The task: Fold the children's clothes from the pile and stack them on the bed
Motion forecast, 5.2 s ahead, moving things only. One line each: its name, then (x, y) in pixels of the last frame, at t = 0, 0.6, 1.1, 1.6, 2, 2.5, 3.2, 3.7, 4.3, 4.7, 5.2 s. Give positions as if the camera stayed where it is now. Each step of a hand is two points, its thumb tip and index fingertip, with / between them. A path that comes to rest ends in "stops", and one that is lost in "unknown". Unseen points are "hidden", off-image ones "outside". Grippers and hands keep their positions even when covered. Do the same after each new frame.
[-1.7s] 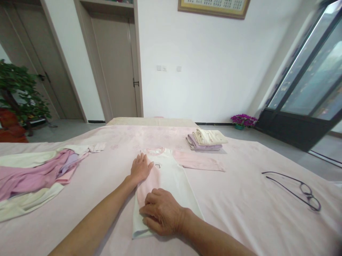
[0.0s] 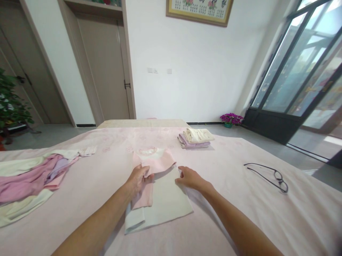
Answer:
white shirt with pink sleeves: (157, 182) (150, 183) (151, 179) (151, 179) (151, 179) (152, 179) (150, 181) (150, 183) (149, 181) stops
left hand: (151, 167)/(149, 163) (129, 150)/(130, 149) (159, 183)/(164, 182) (164, 191)/(168, 190) (165, 195)/(168, 194) (171, 201)/(171, 200) (141, 166)/(144, 161) (143, 182)/(143, 170) (131, 177)/(136, 174) (134, 152)/(131, 149) (135, 152)/(136, 147)
right hand: (179, 181)/(178, 172) (159, 188)/(160, 187) (167, 151)/(165, 151) (157, 149)/(161, 146) (161, 151)/(159, 147) (165, 147)/(164, 144) (158, 158)/(156, 153) (153, 175)/(152, 164) (153, 176)/(151, 166) (154, 175)/(151, 165) (156, 173)/(153, 164)

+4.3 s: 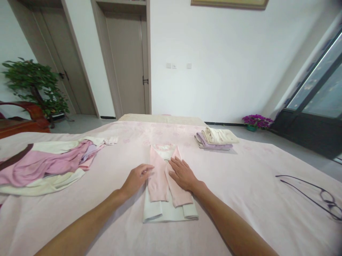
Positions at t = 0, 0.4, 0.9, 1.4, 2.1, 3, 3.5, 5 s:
left hand: (151, 170)/(154, 168) (152, 146)/(149, 143) (153, 147)/(153, 142) (157, 152)/(152, 147) (157, 153)/(153, 147) (157, 181)/(160, 168) (147, 212)/(158, 192) (152, 216)/(153, 214)

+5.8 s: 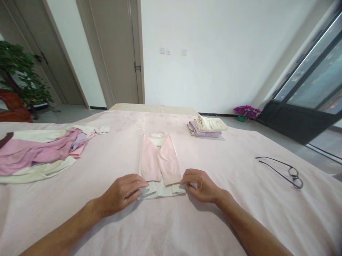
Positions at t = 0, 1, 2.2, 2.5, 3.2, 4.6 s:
white shirt with pink sleeves: (160, 163) (160, 160) (159, 154) (159, 154) (159, 154) (156, 144)
left hand: (140, 190)/(149, 188) (142, 170)/(145, 172) (136, 167)/(146, 155) (139, 170)/(146, 154) (141, 162)/(143, 162) (143, 142)/(141, 142)
right hand: (190, 187)/(180, 187) (179, 168)/(173, 167) (183, 163)/(173, 154) (181, 162)/(172, 154) (178, 161)/(173, 157) (169, 139)/(172, 140)

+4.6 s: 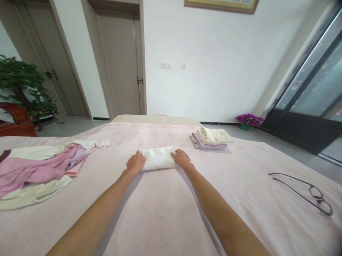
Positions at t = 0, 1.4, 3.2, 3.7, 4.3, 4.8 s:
white shirt with pink sleeves: (158, 159) (162, 169) (164, 185) (165, 184) (172, 189) (176, 198)
left hand: (144, 157)/(142, 157) (144, 165)/(142, 161) (147, 169)/(144, 175) (150, 173)/(147, 164) (154, 182)/(152, 170) (159, 192)/(159, 180)
right hand: (172, 154)/(175, 154) (181, 163)/(182, 160) (180, 163)/(177, 165) (178, 173)/(177, 160) (192, 191)/(181, 173) (181, 201)/(173, 185)

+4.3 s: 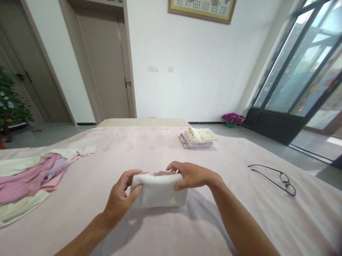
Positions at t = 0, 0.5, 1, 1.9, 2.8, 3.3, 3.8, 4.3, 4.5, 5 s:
white shirt with pink sleeves: (159, 190) (163, 198) (182, 165) (200, 130) (200, 128) stops
left hand: (141, 185)/(139, 174) (145, 194)/(146, 183) (140, 178)/(140, 168) (146, 184)/(152, 177) stops
right hand: (178, 190)/(168, 173) (168, 200)/(160, 186) (186, 162)/(182, 160) (205, 142)/(199, 132) (207, 135)/(201, 132) (208, 134)/(203, 132) (206, 132)/(202, 126) (195, 137)/(195, 128) (194, 133)/(195, 127) (206, 129)/(204, 126)

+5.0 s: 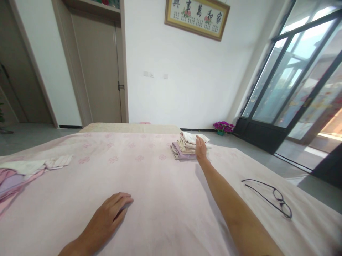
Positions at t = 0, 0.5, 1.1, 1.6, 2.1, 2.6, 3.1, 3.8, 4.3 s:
pink shirt with cream sleeves and brown collar: (4, 175) (4, 175) (4, 175) outside outside outside outside (97, 203) (101, 203)
left hand: (126, 209)/(133, 201) (124, 208)/(133, 204) (41, 187)/(42, 176) outside unknown
right hand: (198, 139)/(197, 136) (182, 163)/(181, 157) (160, 186)/(158, 178) (160, 185)/(159, 177) (160, 185)/(159, 178) (160, 185)/(159, 178) (160, 184)/(158, 178) (163, 182)/(161, 178) (164, 183)/(161, 179)

